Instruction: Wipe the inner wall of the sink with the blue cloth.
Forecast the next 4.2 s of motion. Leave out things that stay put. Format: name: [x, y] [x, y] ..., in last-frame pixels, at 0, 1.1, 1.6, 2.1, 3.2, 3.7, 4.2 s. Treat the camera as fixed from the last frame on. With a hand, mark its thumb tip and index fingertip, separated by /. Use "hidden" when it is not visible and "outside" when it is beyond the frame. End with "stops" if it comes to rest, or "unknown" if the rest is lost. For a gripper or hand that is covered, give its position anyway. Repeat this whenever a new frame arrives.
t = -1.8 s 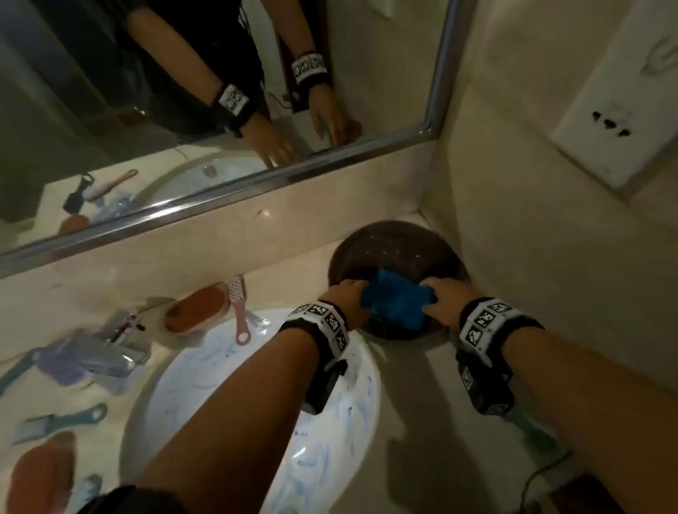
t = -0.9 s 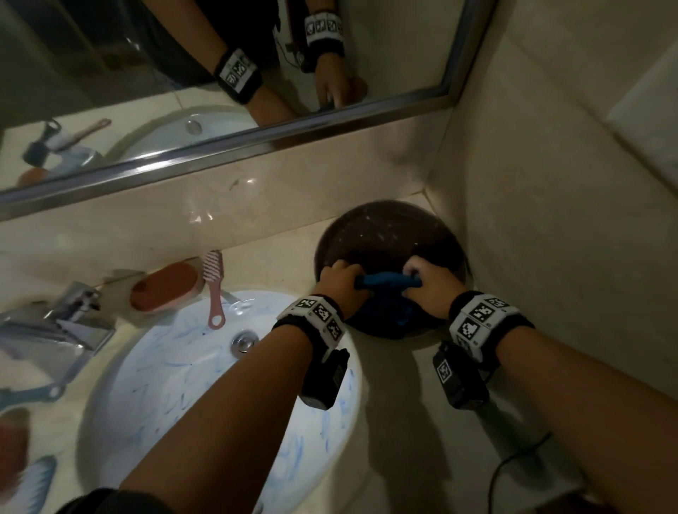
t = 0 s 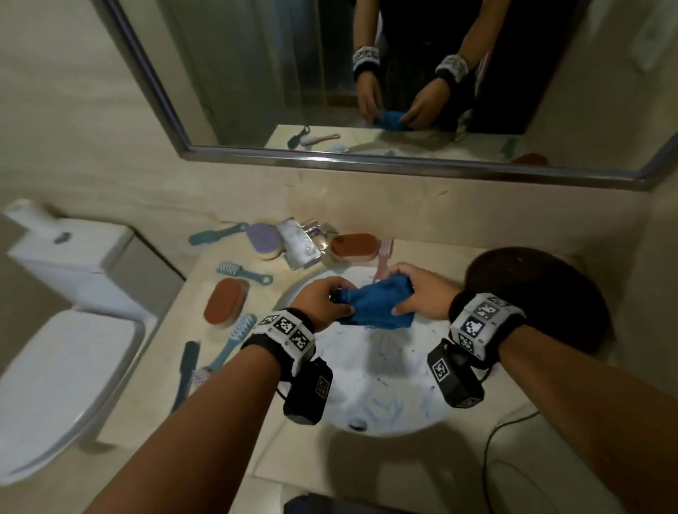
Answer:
blue cloth: [378, 302] [298, 316] [312, 310] [299, 306] [294, 311] [311, 301] [297, 313]
left hand: [352, 311]/[355, 295] [288, 314]/[290, 299] [270, 344]/[273, 314] [263, 342]/[266, 294] [259, 350]/[267, 289] stops
right hand: [391, 313]/[383, 282] [292, 319]/[290, 294] [307, 307]/[317, 295] [301, 301]/[308, 299] [292, 309]/[296, 299] [311, 297]/[311, 293] [297, 310]/[297, 303]

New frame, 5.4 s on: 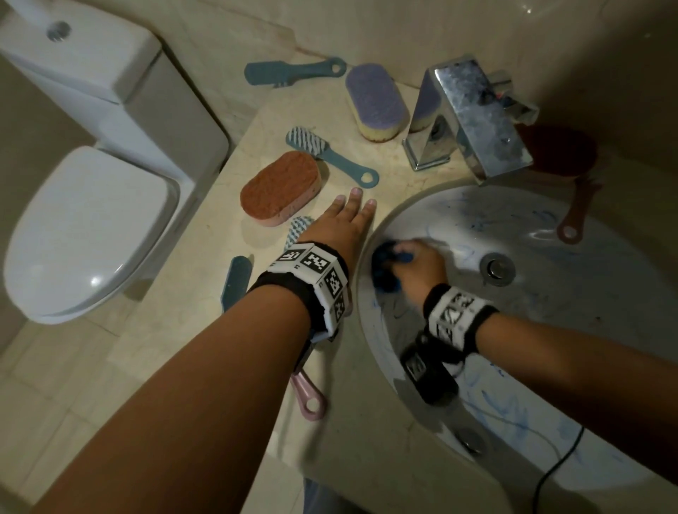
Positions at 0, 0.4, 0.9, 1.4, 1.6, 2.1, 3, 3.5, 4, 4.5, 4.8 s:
blue cloth: [387, 266] [382, 290] [377, 291] [381, 291] [382, 280] [375, 290] [379, 320] [398, 361] [400, 363] [403, 367] [421, 382]
left hand: [345, 289]/[370, 195] [346, 286]/[371, 197] [347, 300]/[369, 196] [349, 280]/[370, 193] [345, 295]/[370, 197] [352, 353]/[355, 238] stops
right hand: [397, 260]/[391, 256] [380, 285]/[376, 276] [365, 303]/[369, 268] [379, 289]/[375, 274] [383, 283]/[386, 259] [376, 287]/[372, 273] [379, 326]/[374, 323] [392, 372]/[382, 354] [397, 369]/[385, 357] [404, 372]/[389, 365] [421, 386]/[409, 383]

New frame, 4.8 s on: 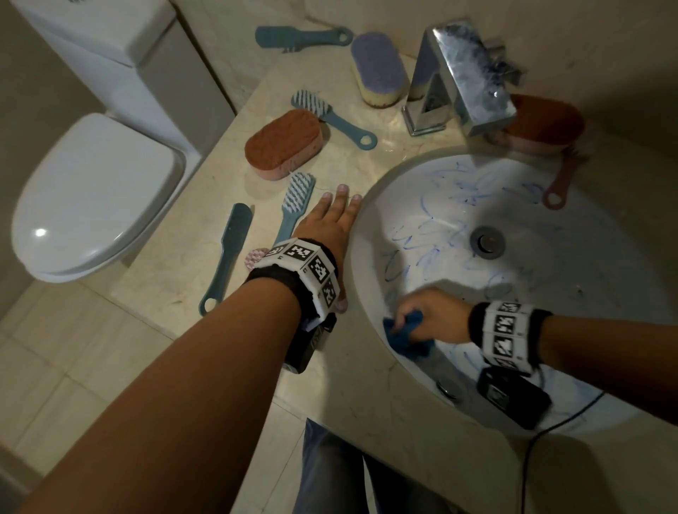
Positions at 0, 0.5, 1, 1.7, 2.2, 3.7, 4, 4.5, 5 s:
blue cloth: [406, 334] [385, 300] [374, 255] [380, 221] [432, 180] [391, 218] [382, 236] [387, 237] [406, 219]
left hand: [342, 304]/[353, 190] [340, 307]/[355, 192] [337, 281]/[364, 175] [344, 259]/[377, 158] [343, 262]/[377, 157] [342, 263]/[377, 156] [342, 264]/[375, 157] [336, 287]/[357, 180] [334, 285]/[360, 176]
right hand: [406, 339]/[395, 334] [379, 300]/[373, 288] [373, 260]/[373, 246] [376, 225]/[381, 211] [431, 175]/[442, 171] [393, 214]/[394, 207] [380, 233]/[380, 224] [391, 242]/[385, 235] [405, 221]/[402, 214]

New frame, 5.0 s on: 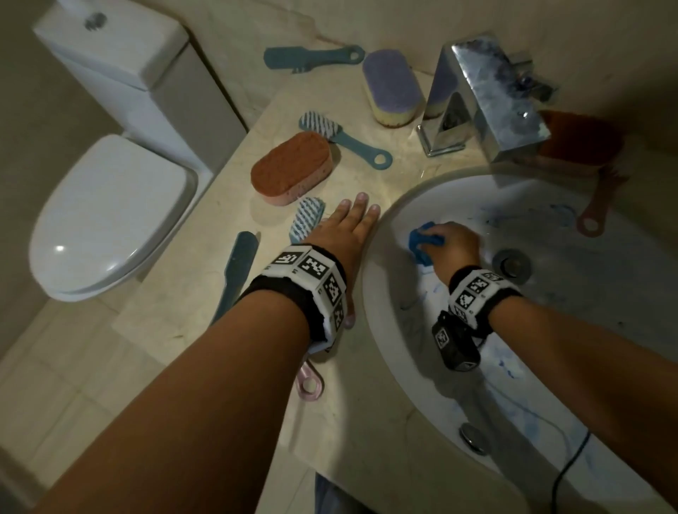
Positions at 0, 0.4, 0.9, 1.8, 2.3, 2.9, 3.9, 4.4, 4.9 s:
blue cloth: [423, 243] [442, 220] [458, 215] [400, 290] [403, 314] [424, 361] [430, 370] [408, 291] [409, 263]
right hand: [422, 245]/[418, 237] [442, 220]/[446, 210] [456, 215]/[465, 210] [404, 294]/[395, 287] [407, 320]/[397, 309] [422, 371]/[410, 356] [430, 380]/[417, 368] [408, 291]/[403, 278] [416, 269]/[408, 257]

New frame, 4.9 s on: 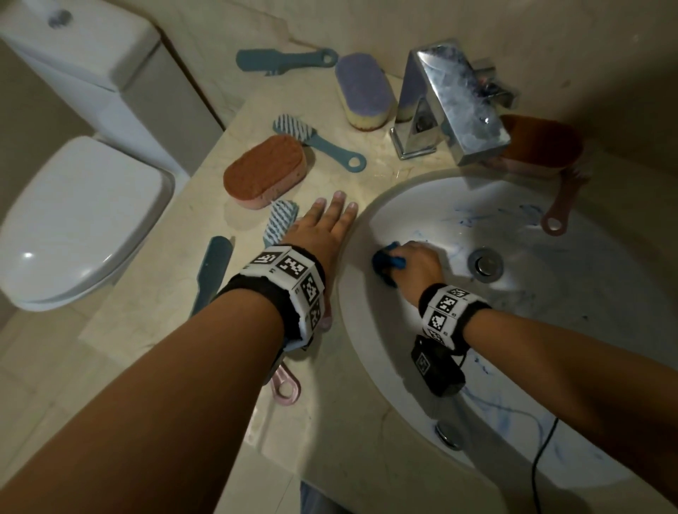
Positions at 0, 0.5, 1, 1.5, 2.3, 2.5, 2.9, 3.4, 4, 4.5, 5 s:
blue cloth: [387, 264] [421, 214] [448, 208] [450, 205] [393, 253] [398, 250] [402, 255] [396, 278] [417, 358] [458, 346] [525, 456]
left hand: [321, 321]/[352, 200] [323, 325]/[350, 199] [323, 326]/[350, 200] [324, 326]/[351, 200] [324, 323]/[350, 199] [324, 322]/[351, 199] [325, 322]/[352, 200] [322, 321]/[350, 199] [338, 282]/[353, 205] [358, 387]/[357, 284] [449, 500]/[416, 365]
right hand: [394, 270]/[386, 258] [419, 212]/[428, 208] [445, 207]/[454, 201] [448, 203]/[459, 199] [395, 253]/[390, 247] [405, 257]/[400, 256] [400, 264]/[399, 255] [403, 284]/[397, 278] [425, 352]/[407, 343] [497, 328]/[482, 306] unknown

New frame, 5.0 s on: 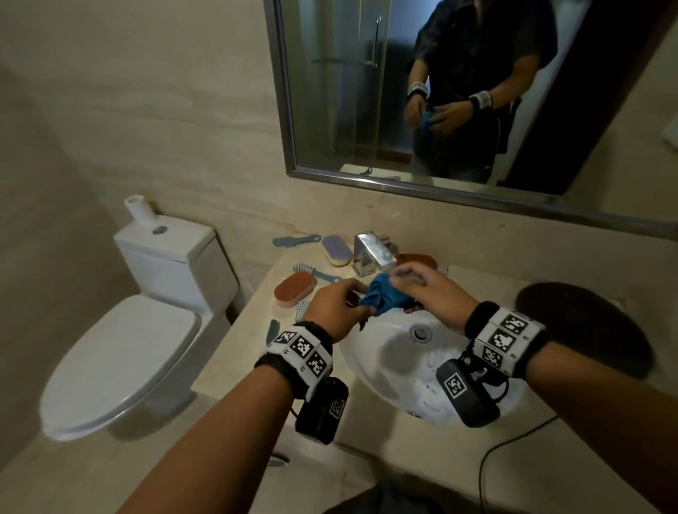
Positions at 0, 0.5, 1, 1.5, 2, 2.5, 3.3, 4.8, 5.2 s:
blue cloth: [385, 295] [399, 294] [407, 301] [397, 309] [394, 309] [395, 314] [418, 323] [367, 327] [374, 326]
left hand: [376, 308]/[367, 293] [370, 292]/[367, 292] [356, 330]/[355, 325] [385, 311]/[376, 298] [376, 314]/[376, 284] [373, 293]/[364, 292] [407, 329]/[390, 300] [339, 338]/[338, 294] [335, 346]/[341, 289]
right hand: [389, 282]/[388, 275] [418, 266]/[414, 278] [441, 249]/[430, 255] [416, 278]/[401, 256] [418, 311]/[402, 281] [415, 285]/[407, 289] [432, 309]/[418, 304] [368, 328]/[367, 322] [373, 327]/[375, 318]

